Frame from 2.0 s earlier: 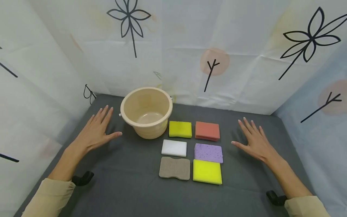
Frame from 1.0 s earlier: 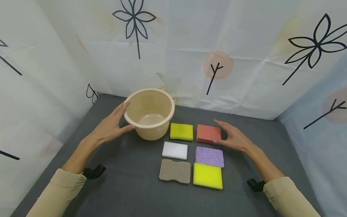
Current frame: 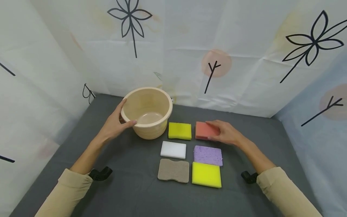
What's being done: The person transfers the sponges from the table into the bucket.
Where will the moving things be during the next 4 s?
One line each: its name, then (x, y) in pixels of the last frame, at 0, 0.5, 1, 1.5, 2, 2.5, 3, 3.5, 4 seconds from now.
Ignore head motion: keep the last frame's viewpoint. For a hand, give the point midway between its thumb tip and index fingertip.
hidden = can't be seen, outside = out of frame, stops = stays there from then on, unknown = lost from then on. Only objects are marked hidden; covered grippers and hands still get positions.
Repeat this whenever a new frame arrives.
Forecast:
coral red sponge: (207, 131) (209, 119) (203, 106) (192, 97) (180, 91) (161, 88) (152, 92) (146, 98) (144, 103)
right hand: (208, 130) (209, 119) (203, 105) (192, 94) (178, 87) (161, 84) (151, 89) (145, 95) (143, 100)

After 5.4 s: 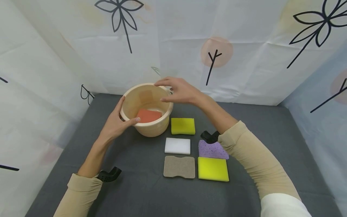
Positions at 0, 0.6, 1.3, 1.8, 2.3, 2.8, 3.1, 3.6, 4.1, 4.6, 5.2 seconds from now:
purple sponge: (213, 150) (213, 150) (213, 150) (213, 150) (213, 150) (213, 150) (213, 150) (215, 149) (214, 145) (209, 135) (201, 126)
right hand: (156, 92) (171, 101) (189, 115) (203, 126) (217, 137) (226, 148) (224, 151) (220, 150) (221, 147) (217, 139) (210, 129)

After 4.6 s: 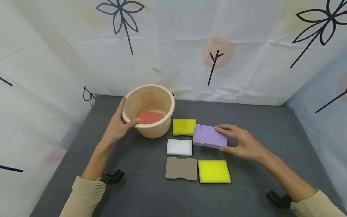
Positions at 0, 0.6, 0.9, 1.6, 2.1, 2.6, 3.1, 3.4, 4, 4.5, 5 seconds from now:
purple sponge: (210, 136) (202, 127) (195, 120) (176, 109) (164, 101) (154, 102) (149, 104) (147, 107) (153, 116) stops
right hand: (219, 140) (211, 130) (204, 124) (184, 112) (171, 102) (160, 102) (154, 105) (152, 107) (148, 113) (150, 113) (166, 119)

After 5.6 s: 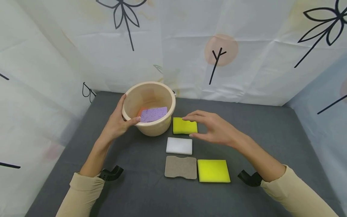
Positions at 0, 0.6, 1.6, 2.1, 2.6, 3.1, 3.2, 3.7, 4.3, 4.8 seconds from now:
large yellow sponge: (214, 171) (214, 171) (214, 171) (213, 171) (213, 169) (214, 162) (213, 161) (210, 151) (204, 137) (194, 124)
right hand: (186, 129) (202, 142) (211, 166) (208, 173) (208, 172) (209, 166) (208, 165) (205, 154) (198, 140) (188, 126)

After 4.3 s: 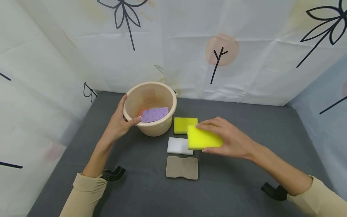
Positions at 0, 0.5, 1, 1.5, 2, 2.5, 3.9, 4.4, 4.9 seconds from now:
large yellow sponge: (205, 137) (195, 124) (186, 111) (172, 100) (160, 96) (153, 95) (153, 105) stops
right hand: (200, 140) (190, 127) (180, 113) (167, 102) (155, 96) (150, 94) (150, 96) (166, 97) (179, 101)

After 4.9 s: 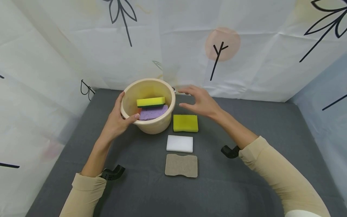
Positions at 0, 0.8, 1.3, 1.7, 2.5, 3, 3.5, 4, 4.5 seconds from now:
small yellow sponge: (185, 123) (185, 123) (185, 123) (185, 122) (190, 113) (193, 101) (195, 89) (185, 86) (169, 89)
right hand: (178, 99) (184, 115) (184, 122) (184, 123) (190, 114) (194, 101) (195, 90) (185, 87) (169, 91)

